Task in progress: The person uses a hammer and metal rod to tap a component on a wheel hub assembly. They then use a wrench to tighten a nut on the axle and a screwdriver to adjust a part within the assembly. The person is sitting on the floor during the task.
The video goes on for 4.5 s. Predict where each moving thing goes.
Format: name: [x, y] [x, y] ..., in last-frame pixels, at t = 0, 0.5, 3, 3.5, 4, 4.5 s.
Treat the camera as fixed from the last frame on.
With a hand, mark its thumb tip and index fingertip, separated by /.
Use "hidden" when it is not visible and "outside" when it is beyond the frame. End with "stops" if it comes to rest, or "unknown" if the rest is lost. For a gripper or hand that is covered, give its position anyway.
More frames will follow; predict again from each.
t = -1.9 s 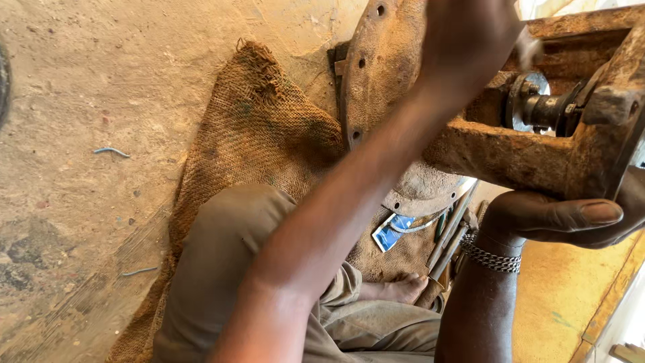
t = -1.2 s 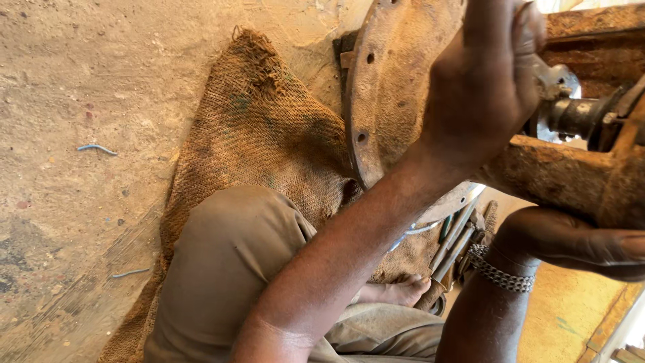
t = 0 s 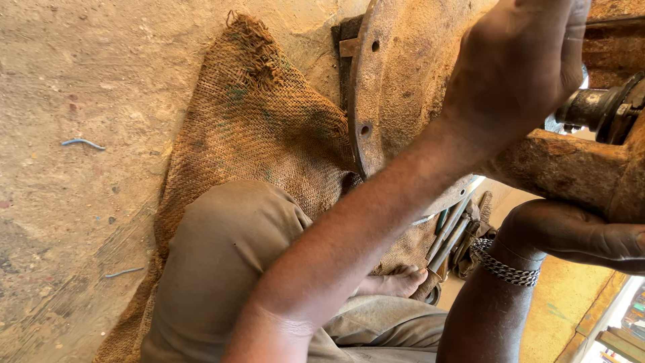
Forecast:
steel open-ended wrench: hidden hidden hidden [554, 70] [592, 39] hidden
right hand: [630, 245]/outside [637, 233]/outside outside/[643, 197] outside outside [642, 203]/[607, 169]

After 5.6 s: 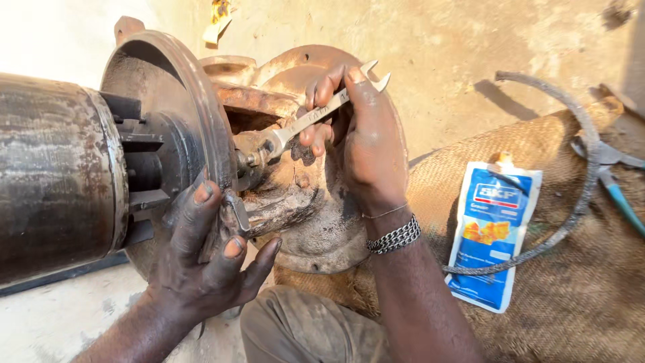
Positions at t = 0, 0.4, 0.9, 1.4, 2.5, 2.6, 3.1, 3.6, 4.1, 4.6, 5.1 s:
steel open-ended wrench: [322, 111] [274, 110] [282, 113] [258, 98] [292, 191] [307, 168] [282, 111] [298, 159] [310, 112] [296, 181] [296, 110]
left hand: [270, 242]/[243, 238] [258, 241]/[236, 237] [262, 226]/[248, 221] [263, 220]/[253, 216] [263, 215]/[255, 221] [263, 216]/[254, 221] [262, 216]/[224, 203] [254, 210]/[236, 202] [256, 214]/[236, 204] stops
right hand: [361, 66]/[327, 97] [287, 69]/[277, 105] [298, 69]/[286, 102] [246, 52]/[258, 59] [335, 201]/[322, 194] [358, 176]/[345, 168] [313, 38]/[301, 62] [342, 132]/[326, 140] [356, 62]/[338, 75] [343, 181]/[332, 170] [322, 59]/[309, 68]

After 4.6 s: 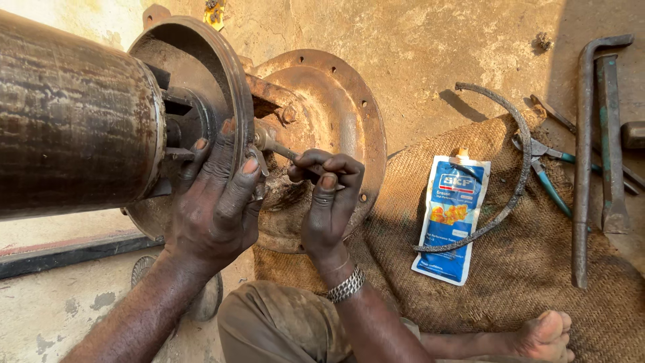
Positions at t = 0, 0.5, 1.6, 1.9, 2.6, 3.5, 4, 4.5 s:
steel open-ended wrench: [295, 157] [293, 101] [305, 130] [336, 114] [277, 95] [298, 142] [339, 134] [344, 152]
left hand: [255, 189]/[252, 167] [257, 189]/[252, 166] [258, 190]/[252, 169] [257, 187]/[251, 166] [253, 188]/[249, 169] [259, 186]/[249, 168] [256, 190]/[244, 170] [245, 202]/[228, 181]
right hand: [337, 157]/[327, 149] [319, 57]/[307, 65] [338, 95]/[322, 101] [384, 94]/[364, 98] [291, 34]/[282, 49] [334, 133]/[320, 134] [386, 134]/[376, 128] [390, 158]/[370, 149]

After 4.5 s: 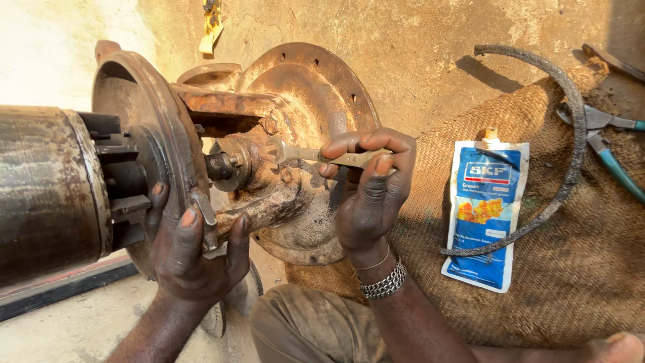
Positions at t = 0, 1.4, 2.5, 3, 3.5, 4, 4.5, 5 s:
steel open-ended wrench: [331, 157] [288, 184] [268, 201] [283, 192] [282, 109] [291, 167] [274, 141] hidden
left hand: [242, 219]/[193, 216] [264, 233]/[219, 210] [263, 236]/[229, 210] [261, 246]/[229, 218] [249, 236]/[211, 215] [251, 230]/[219, 207] [261, 221]/[230, 194] [296, 197]/[264, 149]
right hand: [383, 158]/[364, 148] [318, 202]/[324, 187] [309, 223]/[299, 243] [385, 187]/[328, 225] [303, 77]/[289, 85] [301, 147]/[301, 139] [263, 150]/[258, 126] [324, 85]/[317, 79]

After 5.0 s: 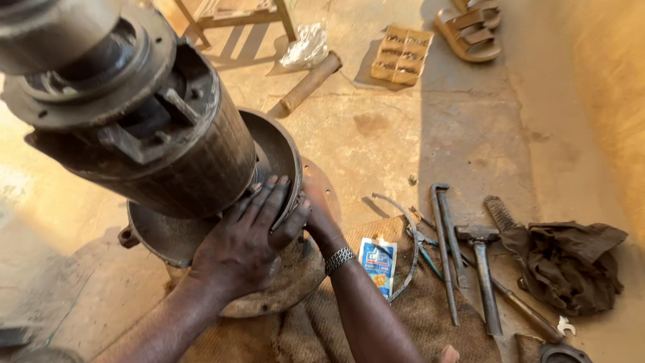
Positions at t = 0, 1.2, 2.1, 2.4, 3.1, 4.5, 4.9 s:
left hand: [276, 248]/[304, 199] [290, 232]/[323, 185] [292, 235]/[319, 188] [284, 238]/[315, 191] [280, 241]/[311, 194] [274, 238]/[309, 195] [278, 232]/[308, 194]
right hand: [285, 188]/[279, 184] [299, 177]/[298, 163] [295, 185]/[300, 164] [289, 185]/[299, 163] [276, 192]/[284, 172] [275, 189]/[278, 180] [312, 206]/[315, 200]

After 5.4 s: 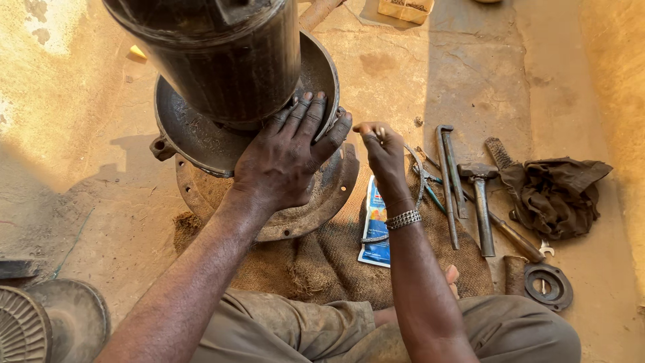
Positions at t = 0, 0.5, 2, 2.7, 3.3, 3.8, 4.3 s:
steel open-ended wrench: [379, 133] [294, 226] [294, 94] hidden hidden hidden hidden
left hand: [319, 155]/[344, 112] [319, 250]/[256, 189] [232, 70]/[254, 76] [277, 112]/[275, 110] [267, 140]/[259, 125] [266, 134]/[258, 123] [257, 127]/[251, 121]
right hand: [364, 129]/[359, 133] [257, 214]/[274, 203] [277, 149]/[313, 144] [269, 157]/[292, 152] [228, 169]/[248, 157] stops

